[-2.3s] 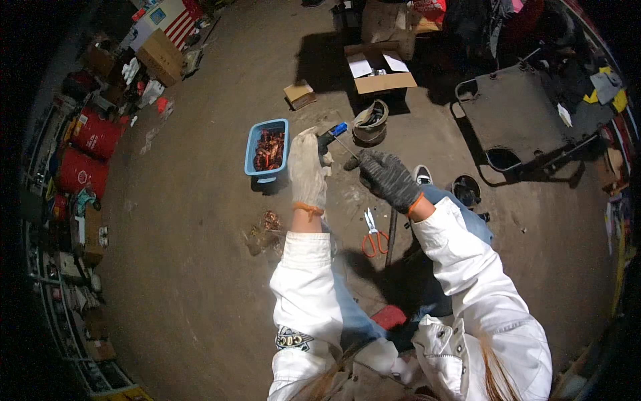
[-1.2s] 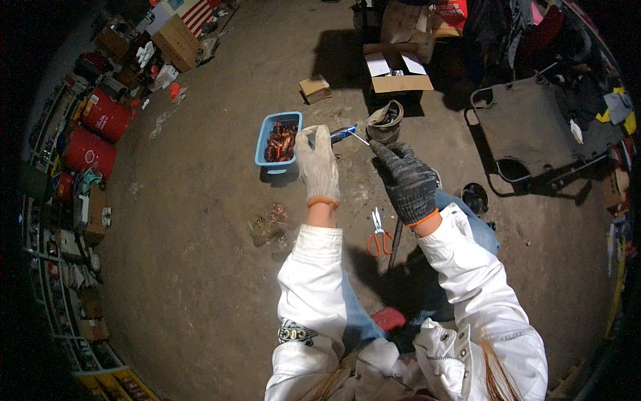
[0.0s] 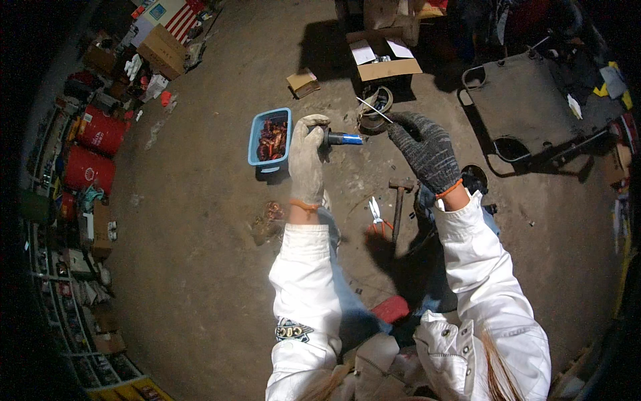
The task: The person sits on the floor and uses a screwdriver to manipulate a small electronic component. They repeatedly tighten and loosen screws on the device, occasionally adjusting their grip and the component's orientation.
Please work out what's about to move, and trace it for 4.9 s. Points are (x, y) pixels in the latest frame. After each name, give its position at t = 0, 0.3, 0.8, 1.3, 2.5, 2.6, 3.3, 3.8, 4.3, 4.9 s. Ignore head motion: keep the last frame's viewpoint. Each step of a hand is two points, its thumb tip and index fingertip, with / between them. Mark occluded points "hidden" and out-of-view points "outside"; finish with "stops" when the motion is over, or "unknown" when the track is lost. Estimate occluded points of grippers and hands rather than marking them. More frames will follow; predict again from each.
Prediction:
black and blue cylindrical component: (338, 138) (333, 143) (317, 157) (314, 140) (313, 144) (313, 144) (313, 145) (331, 147) (318, 144) (307, 156)
green-handled screwdriver: (387, 118) (375, 145) (360, 138) (365, 146) (337, 151) (337, 151) (340, 149) (344, 136) (349, 140) (349, 168)
left hand: (317, 130)/(326, 122) (310, 128)/(322, 127) (292, 128)/(313, 132) (308, 131)/(325, 131) (312, 131)/(329, 133) (313, 130)/(329, 133) (295, 134)/(312, 135) (310, 134)/(327, 131) (310, 130)/(326, 131) (296, 129)/(316, 135)
right hand: (389, 132)/(391, 119) (363, 155)/(362, 131) (365, 151)/(362, 122) (360, 156)/(358, 131) (355, 166)/(340, 146) (357, 166)/(343, 147) (354, 169)/(346, 148) (355, 156)/(350, 138) (356, 159)/(350, 137) (364, 180)/(356, 163)

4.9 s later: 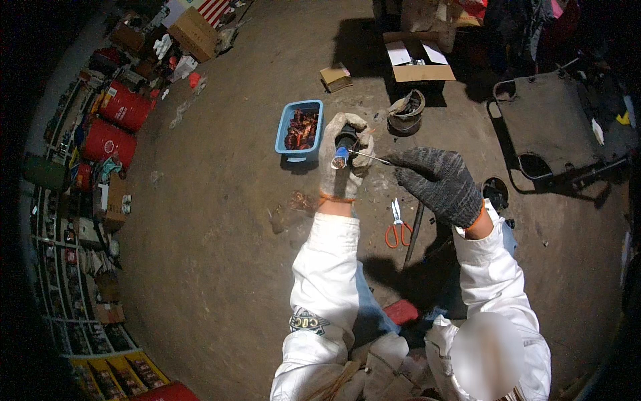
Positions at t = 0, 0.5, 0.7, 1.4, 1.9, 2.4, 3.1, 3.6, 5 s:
black and blue cylindrical component: (345, 146) (347, 148) (346, 147) (358, 152) (368, 158) (346, 147) (351, 138) (350, 137) (353, 133)
green-handled screwdriver: (387, 162) (413, 156) (399, 161) (389, 163) (384, 160) hidden hidden hidden (379, 133)
left hand: (337, 118)/(356, 127) (325, 120)/(338, 122) (322, 120)/(334, 121) (343, 123)/(345, 127) (349, 127)/(352, 132) (323, 121)/(337, 127) (328, 118)/(336, 114) (326, 124)/(330, 115) (322, 113)/(331, 118)
right hand: (400, 176)/(394, 159) (421, 168)/(417, 152) (414, 179)/(410, 158) (398, 181)/(396, 161) (387, 171)/(383, 156) (403, 205)/(395, 171) (360, 275)/(334, 245) (350, 289)/(323, 261) (402, 155)/(392, 137)

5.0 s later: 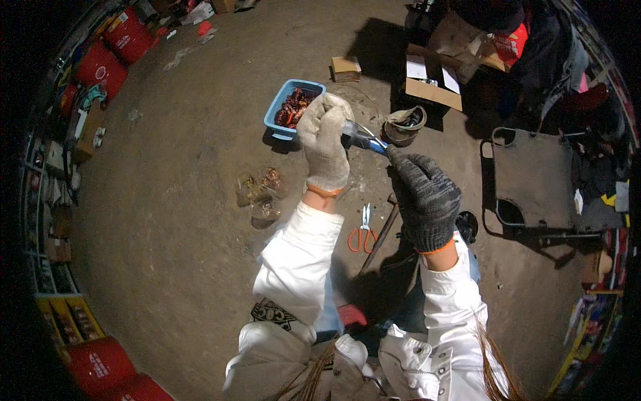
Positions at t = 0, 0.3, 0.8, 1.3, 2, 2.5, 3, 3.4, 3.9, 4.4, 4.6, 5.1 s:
black and blue cylindrical component: (361, 139) (359, 142) (358, 138) (356, 148) (380, 140) (398, 137) (338, 131) (345, 145) (346, 150) (332, 134) (332, 142) (340, 152)
green-handled screwdriver: (385, 147) (380, 149) (376, 159) (393, 165) (418, 145) (441, 137) (388, 155) (390, 167) (382, 170) (376, 165) (383, 163) (382, 173)
left hand: (336, 108)/(343, 117) (336, 114)/(340, 122) (324, 112)/(337, 119) (336, 110)/(350, 123) (369, 117)/(386, 130) (401, 137)/(399, 119) (315, 88)/(337, 112) (341, 101)/(344, 130) (346, 105)/(335, 136) (311, 91)/(326, 119) (312, 92)/(332, 122) (328, 102)/(348, 129)
right hand: (399, 175)/(396, 156) (386, 177)/(388, 155) (375, 170)/(374, 145) (379, 171)/(384, 153) (408, 153)/(411, 136) (426, 145)/(418, 143) (402, 174)/(402, 160) (400, 187)/(402, 169) (390, 188)/(392, 174) (387, 181)/(387, 169) (395, 184)/(396, 170) (398, 189)/(395, 175)

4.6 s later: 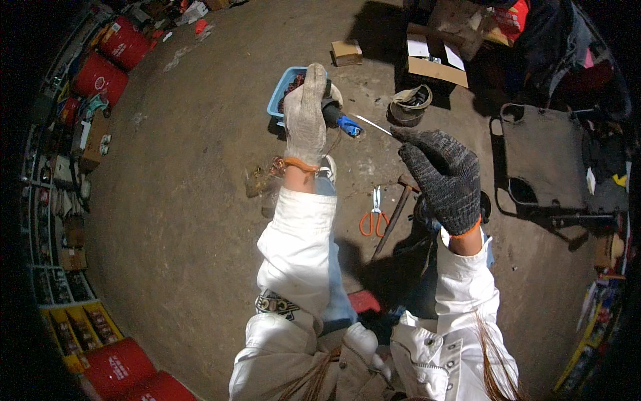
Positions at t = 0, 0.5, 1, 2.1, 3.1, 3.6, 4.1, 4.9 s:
black and blue cylindrical component: (337, 117) (345, 127) (346, 120) (383, 109) (359, 126) (362, 142) (358, 137) (331, 120)
green-handled screwdriver: (391, 134) (391, 145) (400, 127) (409, 114) (406, 148) (405, 157) (393, 149) (375, 183)
left hand: (311, 67)/(335, 97) (329, 75)/(352, 103) (322, 75)/(349, 96) (363, 81)/(376, 73) (356, 83)/(364, 114) (361, 113)/(371, 99) (365, 97)/(365, 120) (317, 88)/(329, 98)
right hand: (405, 156)/(405, 142) (408, 161)/(405, 147) (411, 145)/(407, 130) (398, 144)/(392, 137) (414, 156)/(407, 149) (416, 167)/(412, 155) (407, 160)/(402, 146) (395, 161)/(393, 150)

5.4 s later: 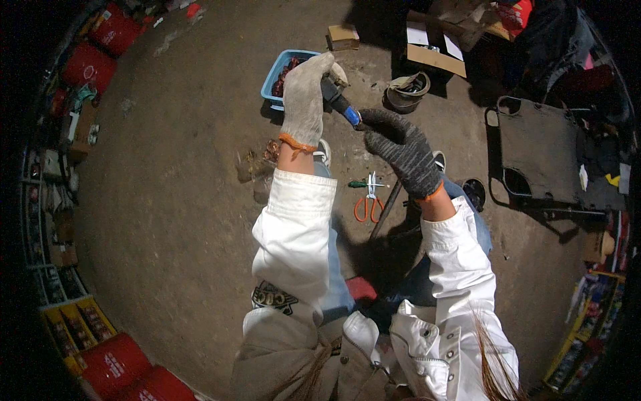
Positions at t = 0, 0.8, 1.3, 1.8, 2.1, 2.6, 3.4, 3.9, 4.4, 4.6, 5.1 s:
black and blue cylindrical component: (340, 102) (352, 120) (356, 123) (353, 117) (360, 121) (363, 104) (340, 105) (309, 102) (303, 94) (307, 86) (371, 105)
left hand: (323, 57)/(339, 75) (358, 72)/(367, 93) (362, 82)/(362, 101) (352, 69)/(363, 98) (360, 70)/(367, 98) (382, 73)/(375, 70) (336, 77)/(338, 83) (305, 78)/(303, 83) (295, 67)/(297, 71) (298, 56)/(300, 59) (374, 73)/(372, 74)
right hand: (367, 136)/(361, 117) (377, 137)/(372, 123) (375, 137)/(374, 122) (379, 144)/(375, 124) (379, 144)/(375, 139) (378, 138)/(376, 127) (370, 156)/(362, 147) (371, 180)/(363, 166) (389, 183)/(379, 169) (426, 138)/(413, 126) (386, 132)/(380, 125)

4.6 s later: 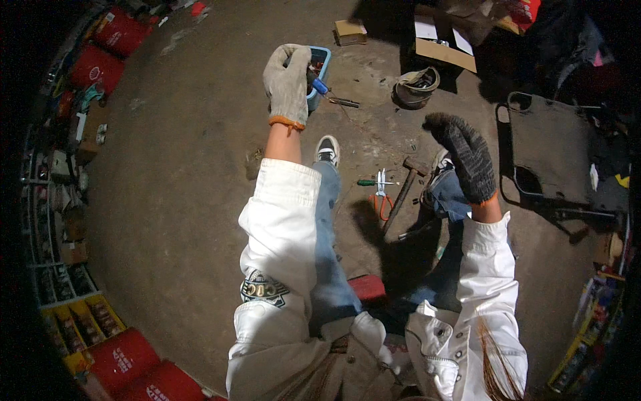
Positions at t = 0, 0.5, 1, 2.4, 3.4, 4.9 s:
black and blue cylindrical component: (314, 81) (380, 100) (381, 96) (371, 110) (347, 92) (365, 113)
left hand: (305, 51)/(307, 54) (383, 66)/(381, 67) (377, 65)/(378, 69) (376, 76)/(378, 79) (347, 50)/(346, 48) (374, 80)/(376, 81)
right hand: (438, 133)/(424, 121) (397, 127)/(390, 120) (416, 123)/(407, 116) (390, 139)/(377, 135) (414, 120)/(412, 98) (371, 182)/(373, 169)

